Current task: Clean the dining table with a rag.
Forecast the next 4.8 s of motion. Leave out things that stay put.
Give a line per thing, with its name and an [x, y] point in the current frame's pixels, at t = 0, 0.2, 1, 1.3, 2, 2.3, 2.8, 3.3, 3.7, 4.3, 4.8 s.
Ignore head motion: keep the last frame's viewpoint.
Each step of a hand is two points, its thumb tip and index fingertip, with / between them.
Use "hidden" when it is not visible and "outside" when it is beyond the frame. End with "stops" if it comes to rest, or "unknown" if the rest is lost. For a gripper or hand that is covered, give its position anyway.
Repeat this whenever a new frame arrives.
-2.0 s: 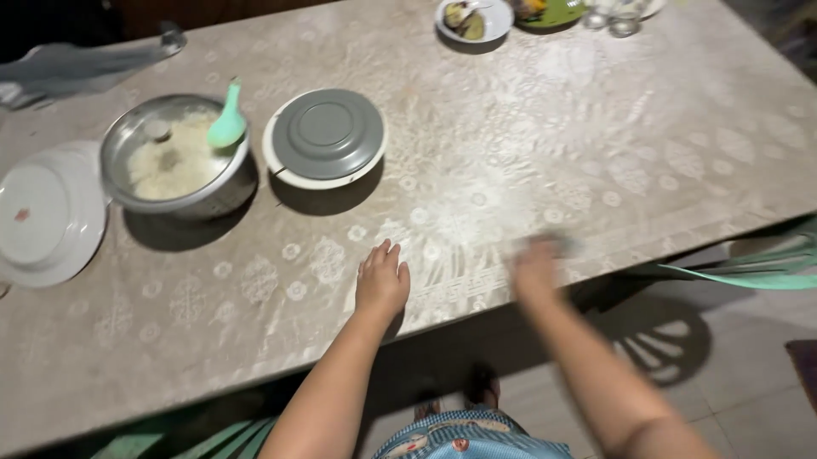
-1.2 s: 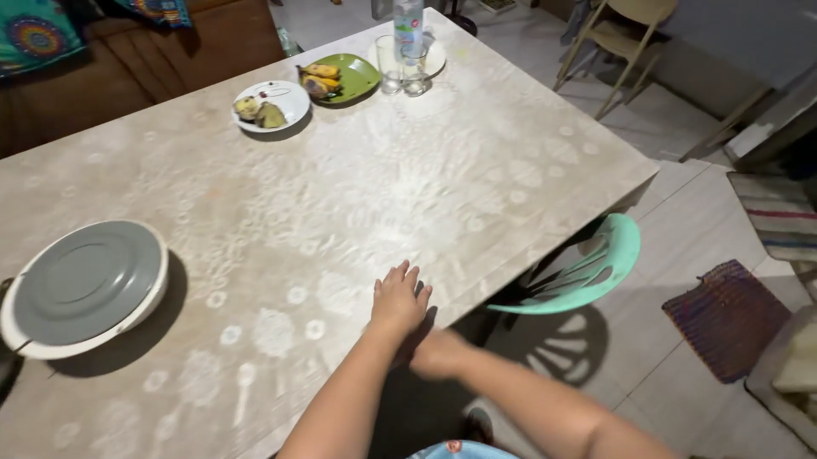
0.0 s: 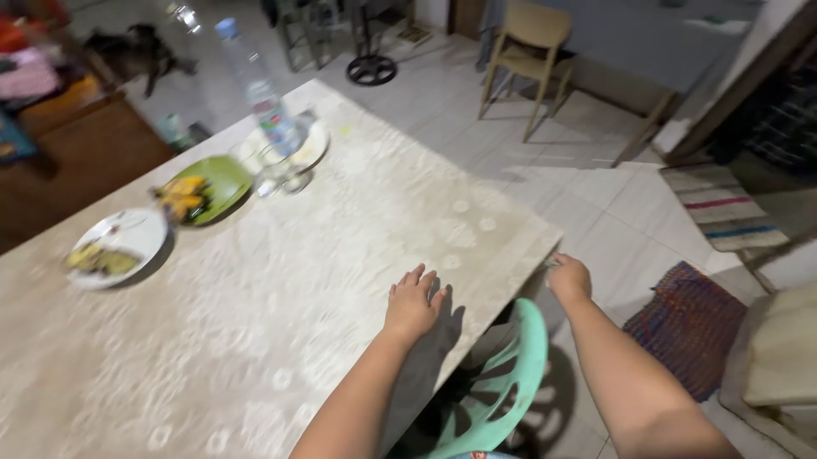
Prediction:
small grayish rag: [551, 263] [575, 241] [801, 162] outside outside outside outside outside outside outside outside
left hand: [445, 294]/[434, 273] [525, 244]/[525, 231] [794, 150]/[784, 154] outside outside outside outside outside outside outside outside
right hand: [555, 275]/[550, 255] [593, 237]/[588, 220] [807, 169]/[813, 157] outside outside outside outside outside outside outside outside

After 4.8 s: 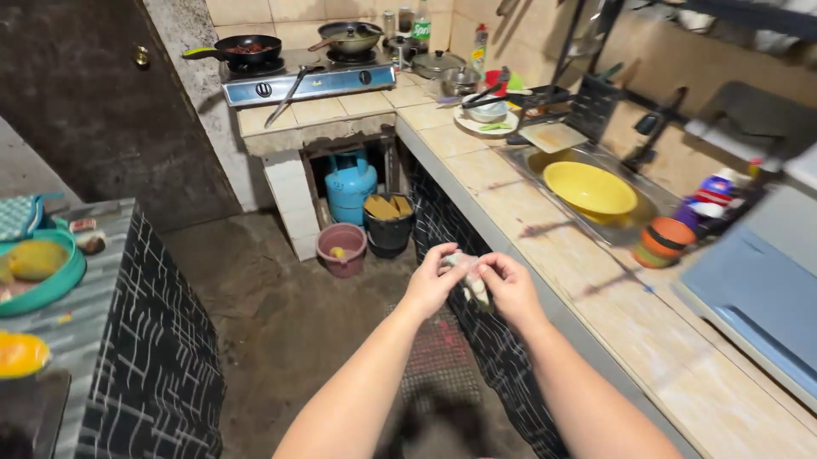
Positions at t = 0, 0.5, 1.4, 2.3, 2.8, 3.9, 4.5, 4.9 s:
small grayish rag: [470, 277] [458, 173] [488, 85] [501, 110] [483, 72] hidden hidden hidden
left hand: [464, 266]/[456, 248] [455, 166]/[454, 165] [478, 88]/[477, 91] [481, 71]/[480, 72] [472, 58]/[470, 61] [547, 136]/[558, 129] [628, 176]/[661, 170] [729, 219]/[790, 201]
right hand: [479, 268]/[476, 268] [466, 171]/[468, 169] [495, 82]/[496, 79] [504, 99]/[510, 98] [486, 66]/[488, 68] [554, 158]/[565, 153] [644, 185]/[679, 179] [795, 233]/outside

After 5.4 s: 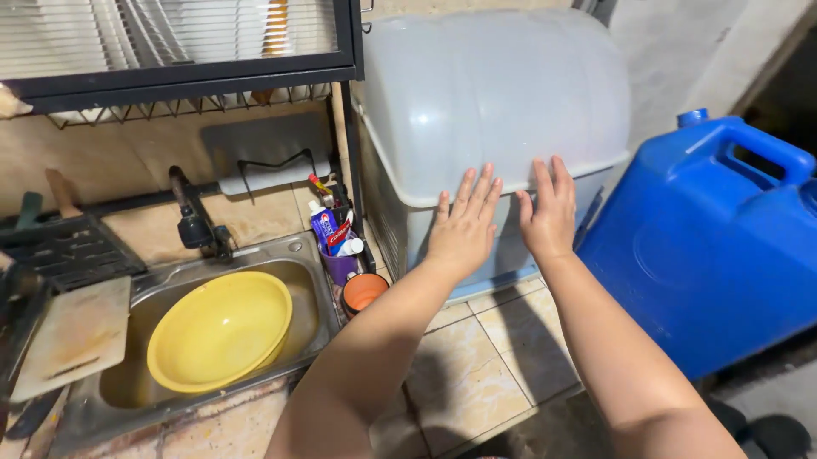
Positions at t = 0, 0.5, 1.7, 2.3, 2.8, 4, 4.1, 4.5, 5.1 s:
translucent domed dish box cover: [492, 102] [530, 58] [537, 15] stops
clear glass casserole bowl: hidden hidden [489, 94] [480, 90] [484, 83] [513, 66] [532, 80] [486, 130] [426, 179]
left hand: [493, 229]/[498, 180] [507, 166]/[518, 104] [506, 143]/[494, 85] [499, 146]/[478, 74] [502, 103]/[495, 41] [504, 86]/[471, 71] [471, 80]/[468, 91] [450, 161]/[446, 161] [367, 228]/[386, 223]
right hand: [520, 192]/[537, 161] [536, 126]/[547, 84] [508, 117]/[512, 127] [488, 124]/[485, 132] [499, 95]/[493, 94] [542, 73]/[542, 69] [541, 113]/[537, 108] [553, 142]/[554, 102] [438, 110]/[456, 113]

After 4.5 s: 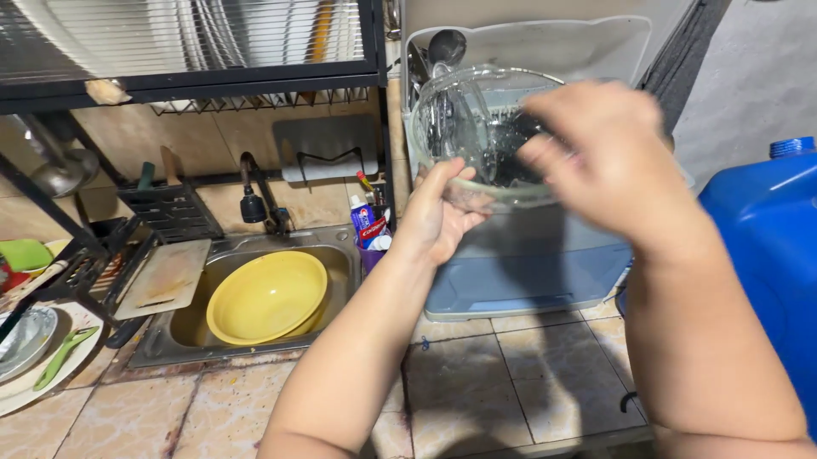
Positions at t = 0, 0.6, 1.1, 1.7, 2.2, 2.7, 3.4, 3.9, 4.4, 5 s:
clear glass casserole bowl: [495, 135] [416, 180] [409, 186] [362, 226] [44, 423] outside outside outside outside outside
clear glass casserole lid: [467, 121] [480, 108] [497, 101] [566, 96] [251, 278] outside outside outside outside outside
left hand: [453, 161]/[458, 161] [363, 211]/[386, 210] [366, 215]/[387, 214] [339, 249]/[361, 234] [59, 454]/[79, 399] outside outside outside outside outside
right hand: [529, 147]/[532, 109] [469, 115]/[491, 119] [517, 89]/[518, 101] [641, 66]/[628, 79] [316, 238]/[337, 247] outside outside outside outside outside

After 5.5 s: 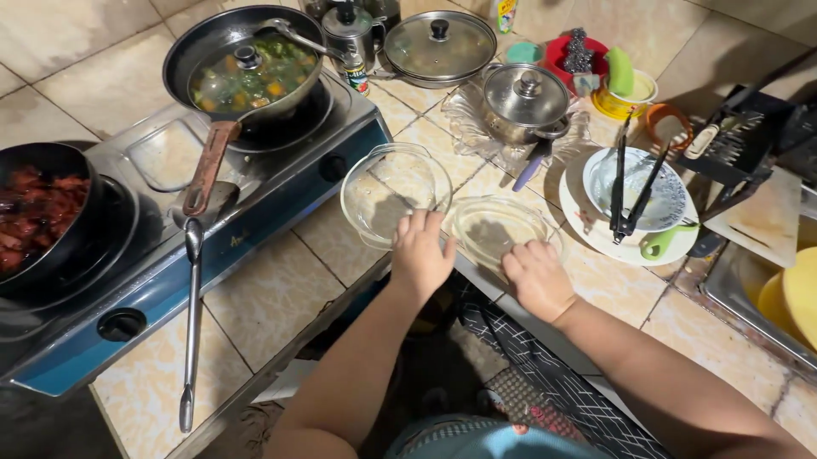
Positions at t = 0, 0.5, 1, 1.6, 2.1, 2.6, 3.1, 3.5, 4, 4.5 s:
clear glass casserole lid: [503, 235] [504, 226] [500, 215] [493, 212] stops
left hand: [453, 235]/[441, 216] [420, 236]/[430, 228] [425, 235]/[435, 213] outside outside unknown
right hand: [505, 271]/[505, 260] [497, 275]/[488, 259] [477, 267]/[486, 246] outside unknown

